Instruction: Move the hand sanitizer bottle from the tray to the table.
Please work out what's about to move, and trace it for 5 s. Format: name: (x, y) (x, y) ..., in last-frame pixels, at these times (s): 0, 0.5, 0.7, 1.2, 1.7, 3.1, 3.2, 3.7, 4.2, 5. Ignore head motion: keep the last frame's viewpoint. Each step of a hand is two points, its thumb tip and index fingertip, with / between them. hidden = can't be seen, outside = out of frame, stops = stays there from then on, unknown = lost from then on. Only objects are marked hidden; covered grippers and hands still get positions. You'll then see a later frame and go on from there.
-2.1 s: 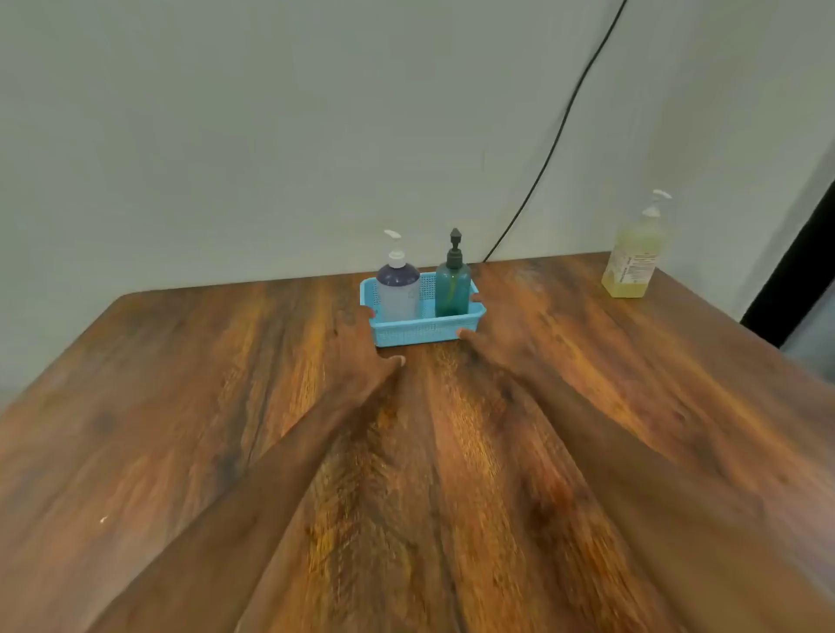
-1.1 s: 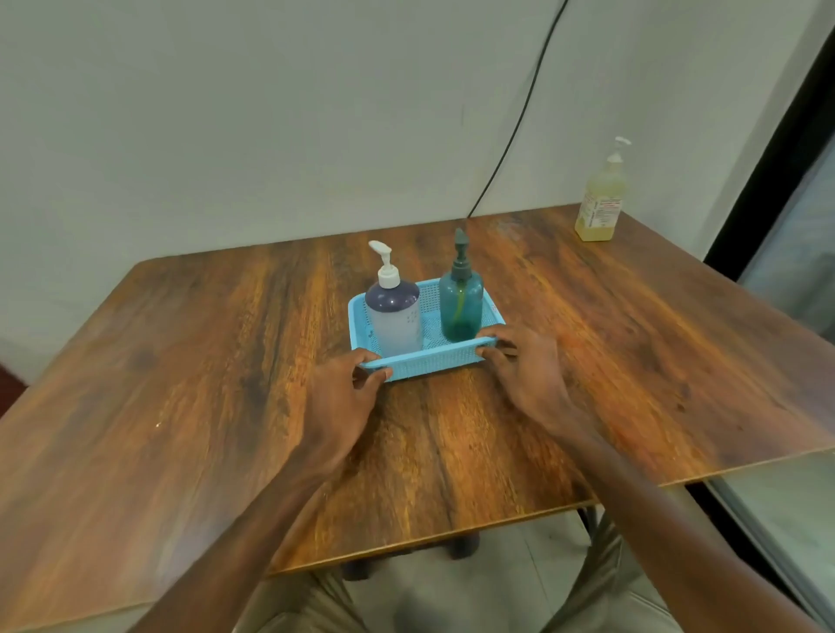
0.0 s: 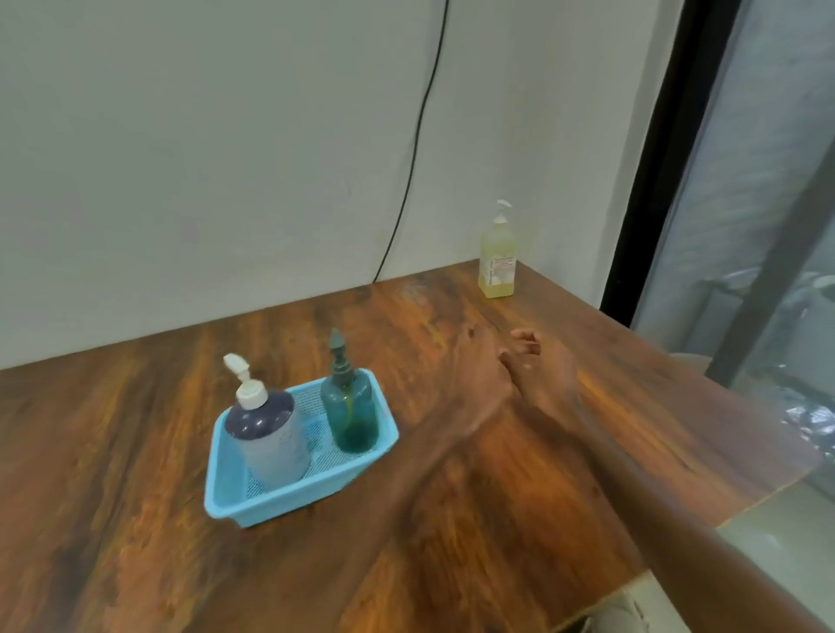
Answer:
dark green bottle: (350, 410) (350, 410) (350, 410) (350, 410) (350, 410) (350, 410) (350, 410) (350, 410) (378, 393) (395, 496)
green pump head with yellow tube: (341, 363) (341, 363) (341, 363) (341, 363) (341, 363) (341, 363) (341, 363) (341, 363) (390, 338) (393, 442)
pale yellow sanitizer bottle: (497, 261) (497, 261) (498, 258) (511, 285) (534, 383) (502, 453) stops
white pump head with tube: (501, 215) (501, 215) (501, 215) (515, 235) (544, 315) (516, 377) stops
right hand: (499, 348)/(512, 334) (478, 286)/(504, 280) (479, 272)/(504, 264) (489, 296)/(519, 272) (516, 411)/(546, 375) (477, 491)/(562, 435) (449, 505)/(503, 453) (316, 422)/(363, 373) (335, 402)/(378, 355) (348, 522)/(397, 435)

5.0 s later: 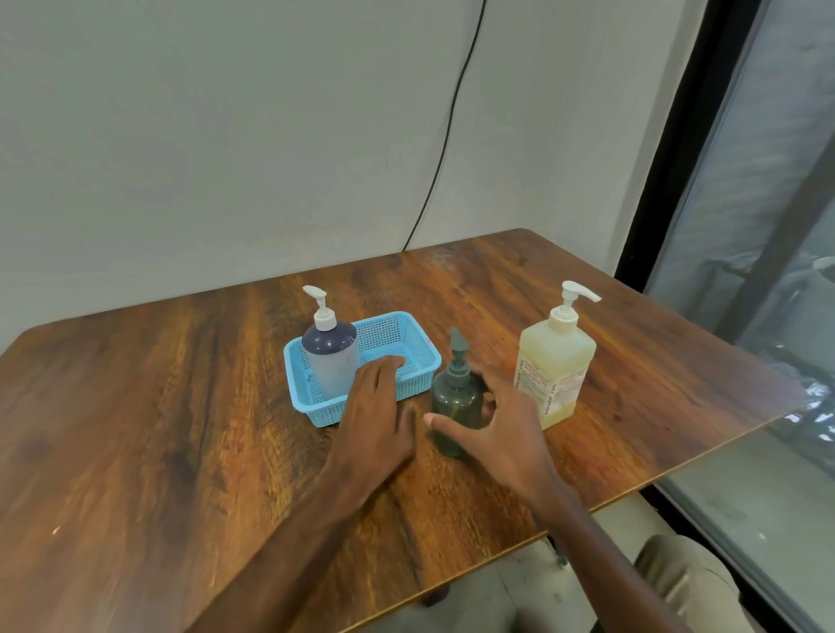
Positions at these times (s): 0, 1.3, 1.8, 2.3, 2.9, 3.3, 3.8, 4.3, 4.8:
left hand: (412, 404)/(399, 357) (467, 425)/(461, 388) (466, 425)/(457, 379) (461, 428)/(458, 385) (459, 429)/(458, 391) (463, 426)/(458, 382) (457, 429)/(457, 390) (462, 427)/(458, 384) (463, 428)/(460, 382)
right hand: (428, 418)/(461, 358) (438, 383)/(442, 366) (435, 384)/(459, 352) (446, 383)/(459, 340) (439, 379)/(466, 344) (453, 377)/(465, 342) (437, 380)/(460, 346) (435, 381)/(457, 337) (441, 384)/(452, 343)

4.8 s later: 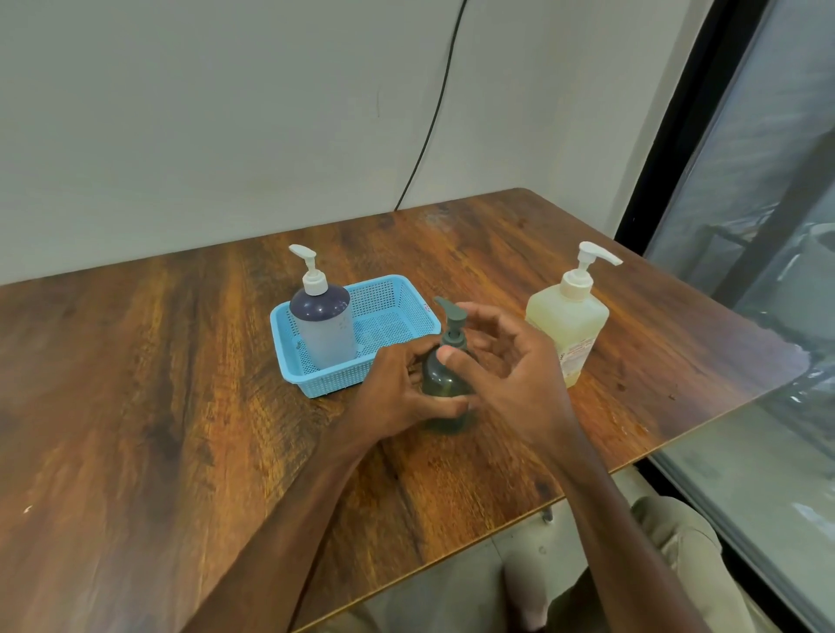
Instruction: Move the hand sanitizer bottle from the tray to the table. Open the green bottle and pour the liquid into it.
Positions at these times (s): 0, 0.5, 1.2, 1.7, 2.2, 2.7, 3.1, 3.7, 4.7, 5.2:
dark green bottle: (447, 385) (448, 388) (450, 385) (429, 384) (430, 381) (434, 377) (431, 380) stops
green pump head with yellow tube: (454, 329) (452, 339) (501, 171) (468, 333) (466, 350) (459, 356) stops
left hand: (466, 399)/(462, 351) (461, 401)/(465, 353) (470, 400)/(460, 344) (450, 396)/(438, 341) (454, 393)/(441, 335) (479, 395)/(439, 307) (507, 368)/(496, 327) (595, 370)/(552, 290) (584, 359)/(547, 294) (586, 356)/(548, 294)
right hand: (446, 353)/(457, 309) (437, 362)/(458, 316) (496, 179)/(513, 147) (450, 336)/(463, 314) (454, 359)/(469, 343) (470, 365)/(483, 342) (555, 347)/(572, 326) (543, 339)/(586, 312) (578, 294)/(570, 277) (555, 295)/(589, 273)

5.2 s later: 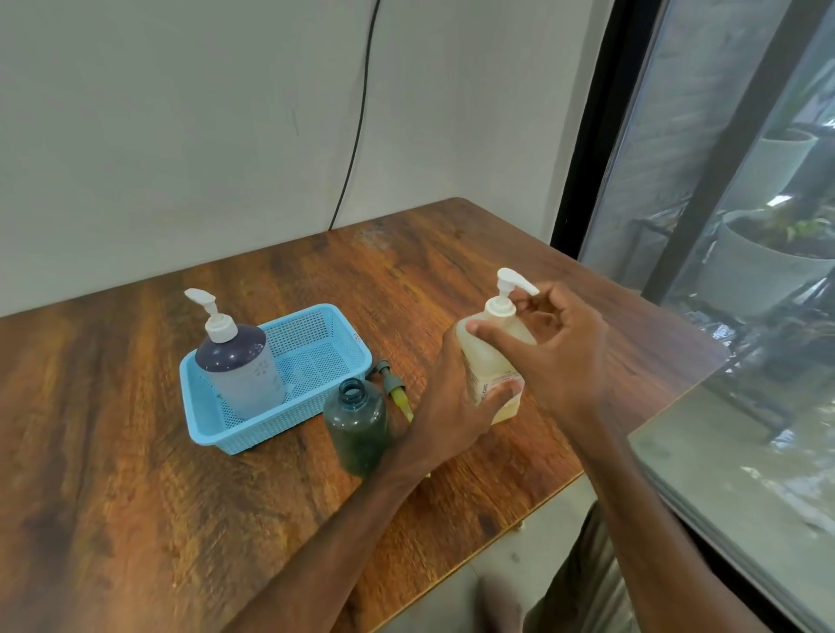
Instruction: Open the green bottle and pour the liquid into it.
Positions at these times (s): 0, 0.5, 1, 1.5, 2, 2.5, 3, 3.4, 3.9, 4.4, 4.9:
white pump head with tube: (502, 299) (502, 297) (501, 296) (498, 296) (498, 299) (499, 297) (533, 218) (563, 99) (568, 251) (543, 393) (580, 411)
right hand: (475, 323)/(508, 295) (505, 317)/(504, 286) (508, 310)/(512, 279) (507, 314)/(516, 283) (499, 316)/(509, 275) (496, 323)/(513, 271) (521, 229)/(539, 199) (550, 94)/(567, 79) (542, 245)/(547, 247) (512, 351)/(511, 346) (539, 370)/(525, 352)

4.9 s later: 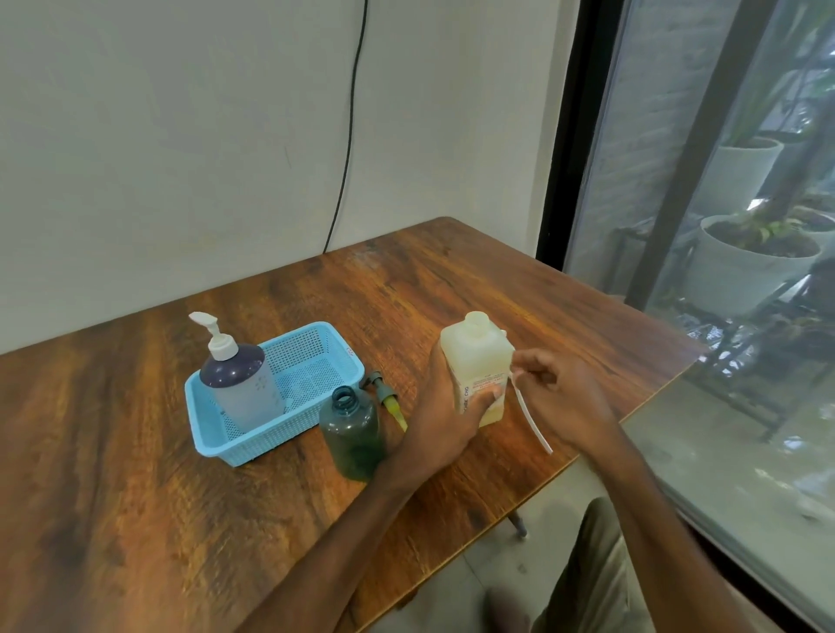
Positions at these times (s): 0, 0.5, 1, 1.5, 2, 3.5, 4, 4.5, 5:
dark green bottle: (352, 433) (352, 433) (359, 422) (397, 384) (381, 398) (397, 423) stops
pale yellow sanitizer bottle: (476, 367) (475, 368) (475, 371) (475, 369) (474, 367) (480, 392) stops
left hand: (496, 390)/(458, 332) (398, 477)/(398, 456) (398, 436)/(338, 388) (426, 406)/(395, 350) (408, 414)/(370, 358) (426, 451)/(393, 371) stops
right hand: (518, 372)/(505, 356) (452, 411)/(497, 360) (441, 381)/(491, 333) (441, 384)/(490, 333) (445, 385)/(481, 334) (468, 438)/(475, 346) (473, 439)/(474, 349) stops

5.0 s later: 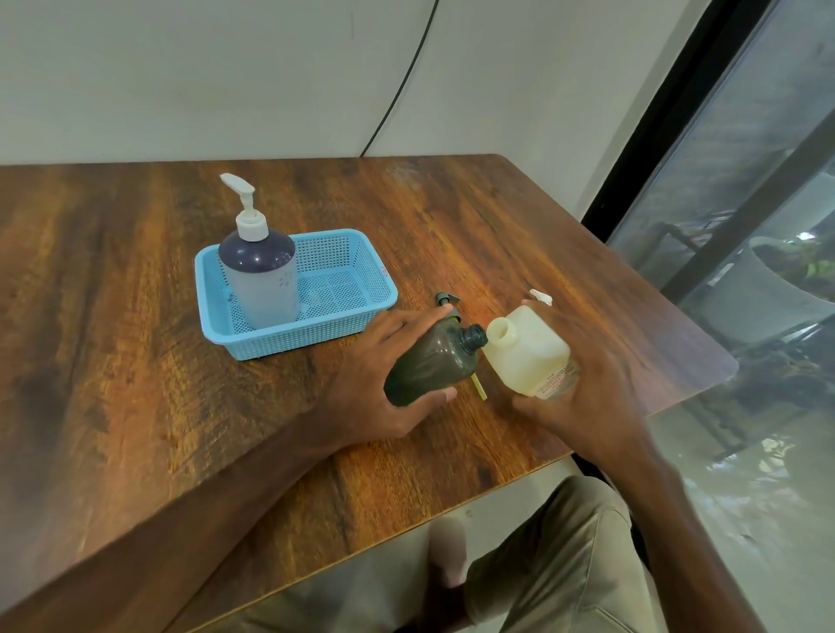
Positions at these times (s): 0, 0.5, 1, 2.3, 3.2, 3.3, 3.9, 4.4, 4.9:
pale yellow sanitizer bottle: (531, 354) (527, 353) (529, 348) (524, 339) (523, 336) (523, 336) (521, 333) stops
right hand: (508, 401)/(536, 309) (508, 401)/(536, 306) (507, 396)/(533, 301) (501, 386)/(524, 288) (504, 384)/(522, 284) (504, 384)/(522, 285) (504, 381)/(516, 280) stops

